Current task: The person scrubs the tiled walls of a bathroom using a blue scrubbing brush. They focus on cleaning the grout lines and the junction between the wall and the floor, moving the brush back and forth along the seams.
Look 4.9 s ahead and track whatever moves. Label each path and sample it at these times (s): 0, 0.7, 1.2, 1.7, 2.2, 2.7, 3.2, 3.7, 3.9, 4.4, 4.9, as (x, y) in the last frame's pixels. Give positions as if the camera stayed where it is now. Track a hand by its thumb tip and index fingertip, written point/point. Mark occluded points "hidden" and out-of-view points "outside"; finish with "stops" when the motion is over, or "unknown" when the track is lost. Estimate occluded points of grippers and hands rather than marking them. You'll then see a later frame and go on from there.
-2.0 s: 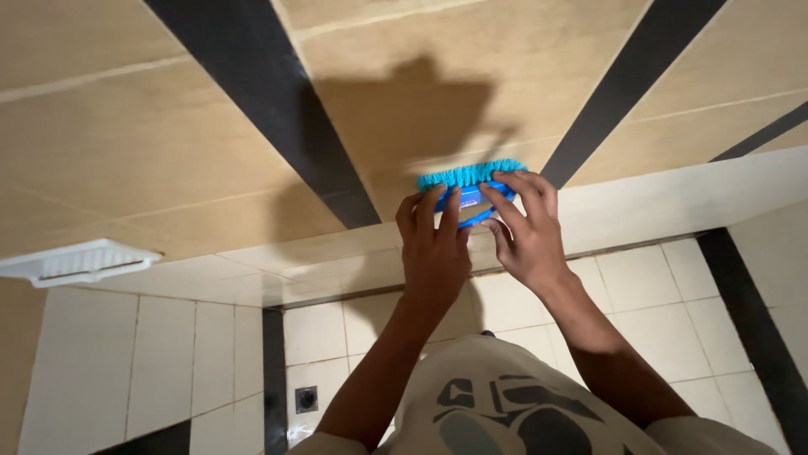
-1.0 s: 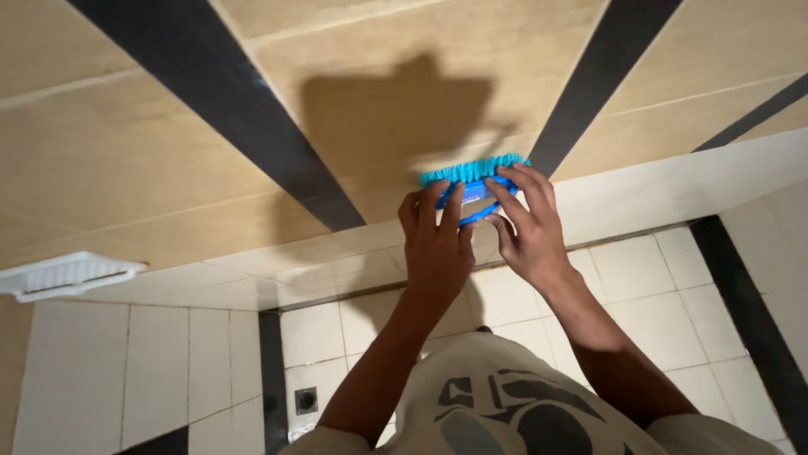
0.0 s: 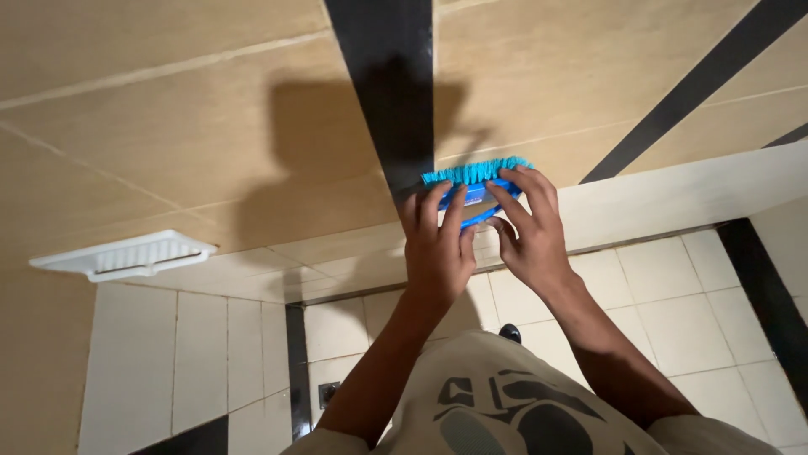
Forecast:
blue scrubbing brush: (475, 188) (441, 195) (471, 187) (512, 177) (550, 171) (574, 171) (567, 180) (534, 207) (534, 221) (595, 244) (748, 253)
left hand: (472, 229)/(464, 189) (440, 232)/(428, 197) (468, 228)/(460, 188) (502, 221)/(501, 180) (540, 214)/(539, 173) (564, 212)/(562, 174) (561, 219)/(555, 180) (527, 245)/(526, 232) (527, 254)/(520, 247) (580, 276)/(577, 268) (723, 286)/(730, 270)
right hand: (495, 219)/(489, 185) (463, 224)/(455, 193) (491, 218)/(486, 184) (527, 210)/(529, 177) (562, 202)/(569, 169) (590, 204)/(592, 169) (590, 210)/(581, 181) (553, 238)/(547, 221) (549, 255)/(546, 238) (609, 281)/(603, 265) (748, 288)/(751, 271)

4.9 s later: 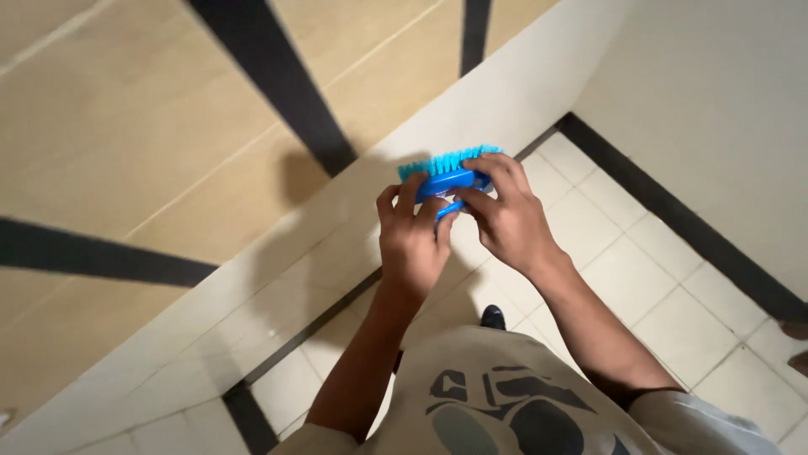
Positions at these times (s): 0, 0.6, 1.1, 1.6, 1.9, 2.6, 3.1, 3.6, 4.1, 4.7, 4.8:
blue scrubbing brush: (449, 179) (444, 146) (445, 122) (442, 98) (445, 97) (407, 106) (392, 109) (412, 89) (455, 61) (471, 48) (464, 54)
left hand: (451, 214)/(443, 199) (449, 183)/(438, 167) (453, 158)/(439, 147) (449, 134)/(435, 114) (452, 132)/(443, 116) (420, 143)/(410, 131) (406, 145)/(383, 116) (426, 127)/(402, 96) (468, 98)/(445, 68) (484, 85)/(464, 53) (476, 91)/(456, 60)
right hand: (466, 206)/(456, 193) (462, 170)/(453, 160) (462, 146)/(455, 135) (460, 121)/(453, 109) (463, 122)/(453, 108) (432, 128)/(421, 118) (420, 135)/(403, 105) (437, 113)/(423, 75) (480, 86)/(468, 48) (496, 74)/(486, 38) (489, 78)/(479, 41)

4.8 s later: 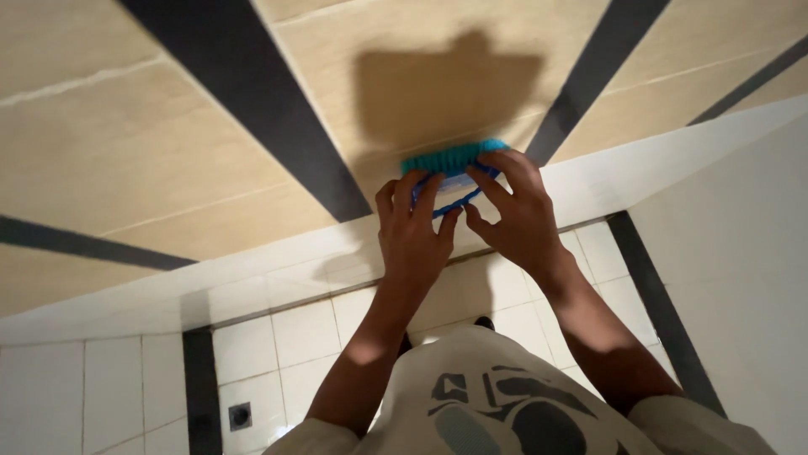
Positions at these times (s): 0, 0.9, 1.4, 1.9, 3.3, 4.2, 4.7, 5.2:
blue scrubbing brush: (453, 174) (357, 201) (326, 210) (283, 220) (397, 170) (486, 155) (468, 169) (401, 233)
left hand: (455, 212)/(440, 178) (362, 236)/(336, 206) (331, 246)/(305, 216) (288, 259)/(261, 233) (401, 207)/(380, 187) (482, 197)/(474, 174) (469, 212)/(461, 193) (415, 271)/(404, 268)
right hand: (471, 207)/(469, 172) (382, 228)/(367, 198) (354, 234)/(335, 206) (314, 247)/(296, 224) (419, 205)/(416, 183) (508, 187)/(515, 154) (482, 204)/(486, 177) (429, 252)/(426, 236)

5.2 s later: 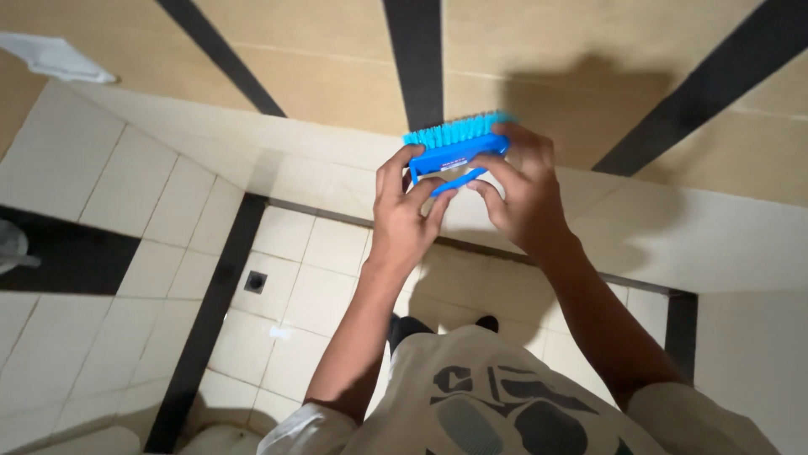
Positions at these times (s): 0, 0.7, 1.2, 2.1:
blue scrubbing brush: (457, 152) (275, 216) (178, 267) (101, 267)
left hand: (452, 192)/(444, 183) (284, 254)/(272, 251) (189, 299)/(178, 299) (116, 298)/(107, 300)
right hand: (473, 184)/(477, 165) (309, 232)/(296, 221) (222, 269)/(196, 226) (145, 261)/(109, 227)

